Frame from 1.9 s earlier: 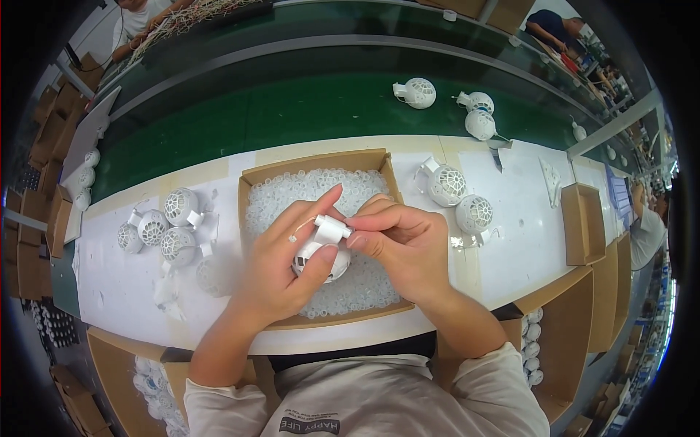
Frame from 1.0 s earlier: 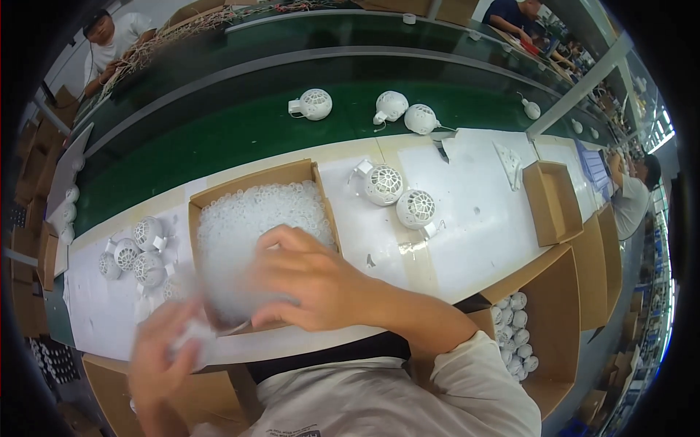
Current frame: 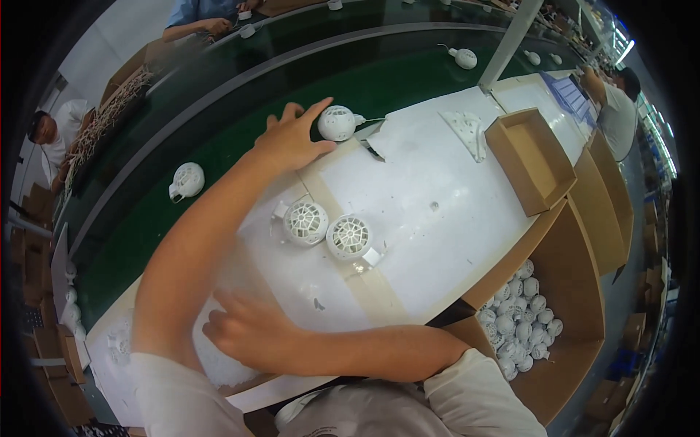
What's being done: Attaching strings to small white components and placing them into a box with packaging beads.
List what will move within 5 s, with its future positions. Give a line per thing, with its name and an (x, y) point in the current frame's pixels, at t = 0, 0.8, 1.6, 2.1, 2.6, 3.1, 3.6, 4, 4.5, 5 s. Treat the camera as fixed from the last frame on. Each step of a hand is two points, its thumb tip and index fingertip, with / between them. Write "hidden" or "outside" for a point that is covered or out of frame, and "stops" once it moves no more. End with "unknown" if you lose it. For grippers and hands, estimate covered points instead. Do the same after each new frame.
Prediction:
white lattice ball with wires: (337, 123) (309, 148) (178, 354) (191, 358) (196, 359) (203, 374) (213, 376) (193, 363) (210, 369) (186, 355)
left hand: (332, 143)/(320, 104) (325, 179)/(307, 115) (169, 345)/(179, 320) (194, 354)/(197, 331) (215, 362)/(191, 313) (203, 384)/(200, 322) (209, 367)/(222, 318) (236, 401)/(172, 306) (256, 384)/(212, 331) (185, 367)/(184, 304)
right hand: (230, 338)/(227, 332) (227, 332)/(221, 328) (213, 309)/(203, 292) (216, 317)/(206, 303) (217, 349)/(208, 340) (217, 369)/(208, 359) (224, 355)/(212, 350) (222, 377)/(194, 356) (221, 376)/(202, 355) (217, 330)/(205, 307)

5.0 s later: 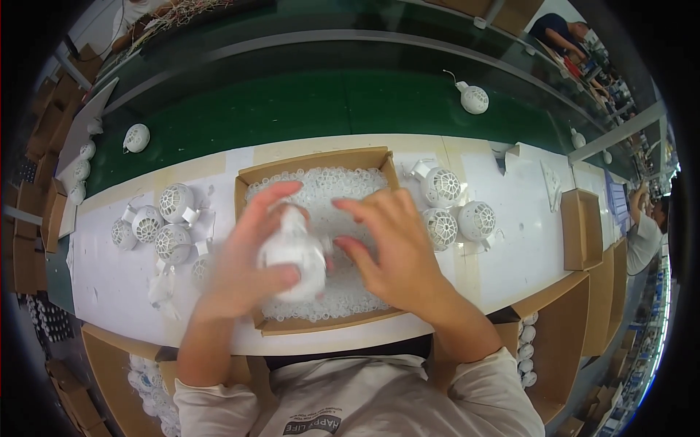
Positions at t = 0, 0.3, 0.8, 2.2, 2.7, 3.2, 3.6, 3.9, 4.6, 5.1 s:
white lattice ball with wires: (292, 264) (264, 230) (262, 231) (323, 267) (327, 281) (175, 359) hidden hidden hidden hidden
white lattice ball with wires: (474, 99) (474, 99) (474, 99) (474, 99) (474, 99) (474, 99) (474, 99) (474, 99) (356, 246) (326, 251)
left hand: (297, 280)/(310, 203) (288, 230)/(277, 190) (276, 222)/(272, 197) (348, 281)/(338, 200) (358, 302)/(345, 204) (186, 378)/(181, 309) (127, 295)/(119, 246) (285, 90)/(269, 70) (328, 230)/(338, 205) (321, 245)/(309, 233)
right hand: (341, 248)/(344, 216) (353, 248)/(352, 237) (359, 238)/(355, 228) (356, 246)/(367, 212) (364, 241)/(352, 223) (343, 260)/(338, 245) (340, 251)/(345, 247) (334, 252)/(337, 249) (357, 253)/(356, 223) (340, 260)/(339, 241)

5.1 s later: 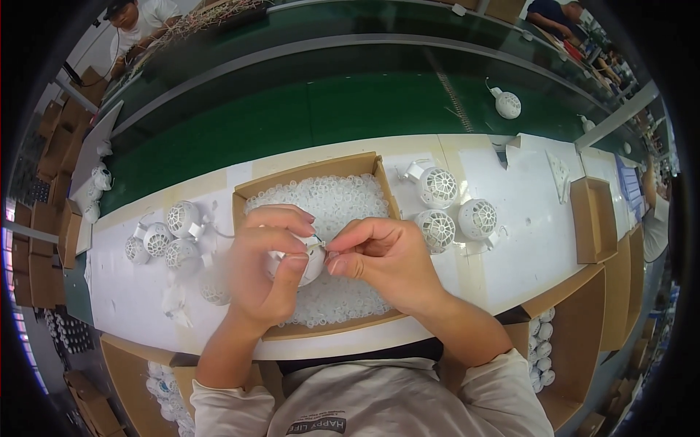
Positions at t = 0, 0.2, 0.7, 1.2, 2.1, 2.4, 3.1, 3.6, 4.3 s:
white lattice ball with wires: (295, 260) (298, 258) (313, 262) (323, 282) (270, 261) (274, 262) (278, 295) (286, 284) (301, 301)
left hand: (303, 254)/(293, 243) (310, 259)/(299, 253) (351, 280)/(329, 225) (354, 292)/(340, 204) (297, 244)/(300, 193) (276, 252)/(297, 189) (238, 251)/(316, 252) (275, 251)/(324, 239) (312, 287)/(341, 268)
right hand: (329, 267)/(328, 249) (329, 262)/(327, 244) (337, 262)/(337, 243) (353, 249)/(352, 242) (351, 248)/(348, 237) (349, 245)/(348, 240) (354, 234)/(345, 219) (349, 249)/(339, 232) (348, 252)/(338, 236)

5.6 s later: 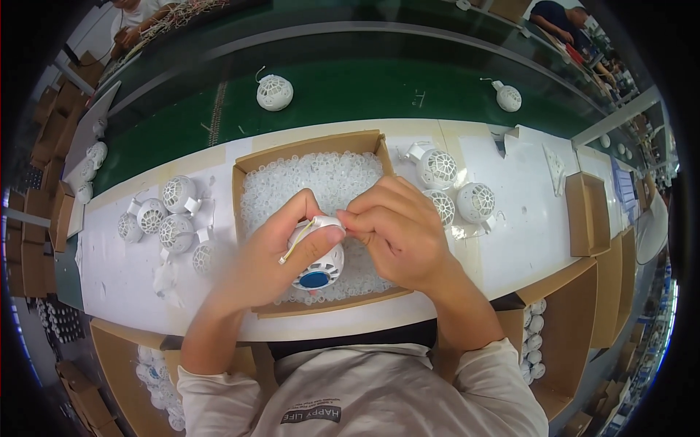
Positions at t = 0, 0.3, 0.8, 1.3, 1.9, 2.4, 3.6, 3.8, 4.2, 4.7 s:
white lattice ball with wires: (315, 258) (200, 318) hidden hidden hidden hidden hidden hidden hidden hidden
white lattice ball with wires: (275, 93) (275, 93) (275, 93) (246, 76) (317, 225) (314, 216) (318, 228) (327, 239) (326, 248) (326, 265)
left hand: (330, 231)/(318, 235) (220, 342)/(205, 318) (150, 249)/(149, 215) (256, 83)/(240, 63) (329, 251)/(316, 181) (327, 228)/(329, 171) (334, 230)/(343, 185) (340, 240)/(358, 194) (346, 252)/(351, 178) (350, 275)/(353, 188)
right hand: (350, 229)/(348, 220) (338, 250)/(339, 238) (342, 234)/(347, 229) (333, 242)/(335, 234) (360, 214)/(349, 204) (384, 197)/(370, 193) (356, 218)/(353, 205) (359, 216)/(359, 198) (355, 224)/(354, 212) (365, 230)/(367, 228)

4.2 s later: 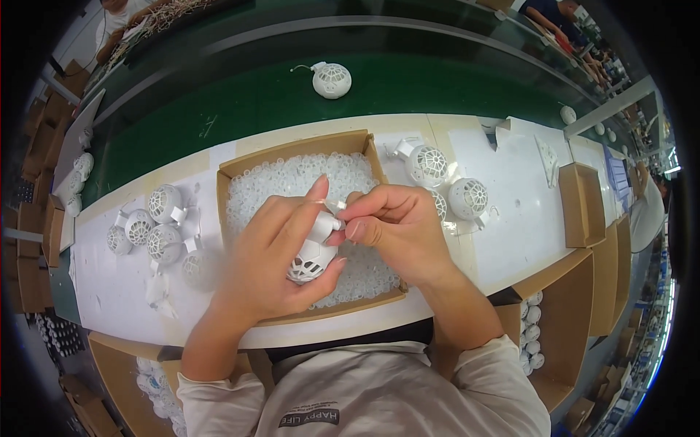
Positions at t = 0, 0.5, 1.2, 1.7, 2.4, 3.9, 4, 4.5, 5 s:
white lattice ball with wires: (312, 257) (314, 274) (273, 235) (283, 230) (276, 229) (315, 288) (313, 292) (298, 290) (289, 354)
left hand: (334, 259)/(333, 183) (339, 282)/(337, 192) (293, 219)/(287, 165) (305, 227)/(291, 163) (309, 230)/(294, 197) (309, 269)/(327, 217) (305, 264)/(327, 221) (303, 237)/(324, 221) (270, 289)/(330, 275)
right hand: (341, 230)/(339, 218) (352, 234)/(354, 234) (338, 232)/(341, 219) (347, 205)/(346, 193) (343, 208)/(339, 188) (340, 254)/(335, 239) (336, 253)/(334, 239) (338, 244)/(340, 237) (325, 280)/(312, 269)

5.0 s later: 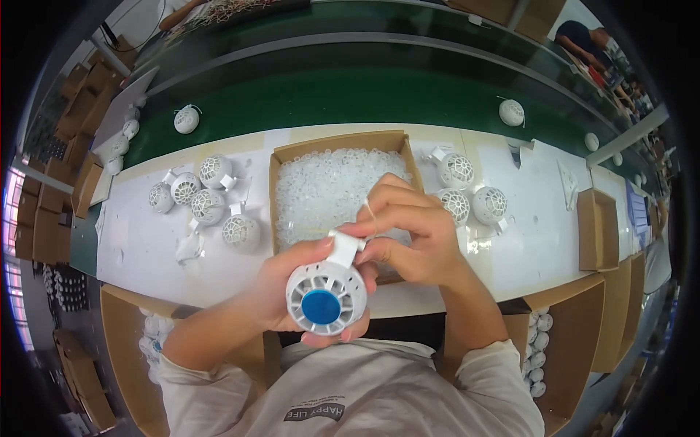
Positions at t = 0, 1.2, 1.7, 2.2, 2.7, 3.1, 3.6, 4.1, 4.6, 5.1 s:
white lattice ball with wires: (186, 120) (173, 128) (301, 199) (333, 233) (322, 267) (328, 239) (336, 254) (334, 268) (335, 265) (320, 252)
left hand: (322, 235)/(371, 239) (181, 129)/(168, 119) (305, 147)/(330, 129) (366, 229)/(374, 200) (341, 256)/(374, 236) (349, 217)/(352, 202) (352, 234)/(358, 215) (350, 200)/(360, 214) (351, 197)/(363, 220) (322, 185)/(349, 182)
right hand: (365, 243)/(359, 227) (373, 225)/(372, 219) (386, 220)/(378, 207) (392, 203)/(387, 182) (372, 235)/(366, 215) (374, 220)/(370, 204) (373, 223)/(365, 209) (377, 224)/(381, 214) (375, 224)/(382, 218) (371, 220)/(374, 212)

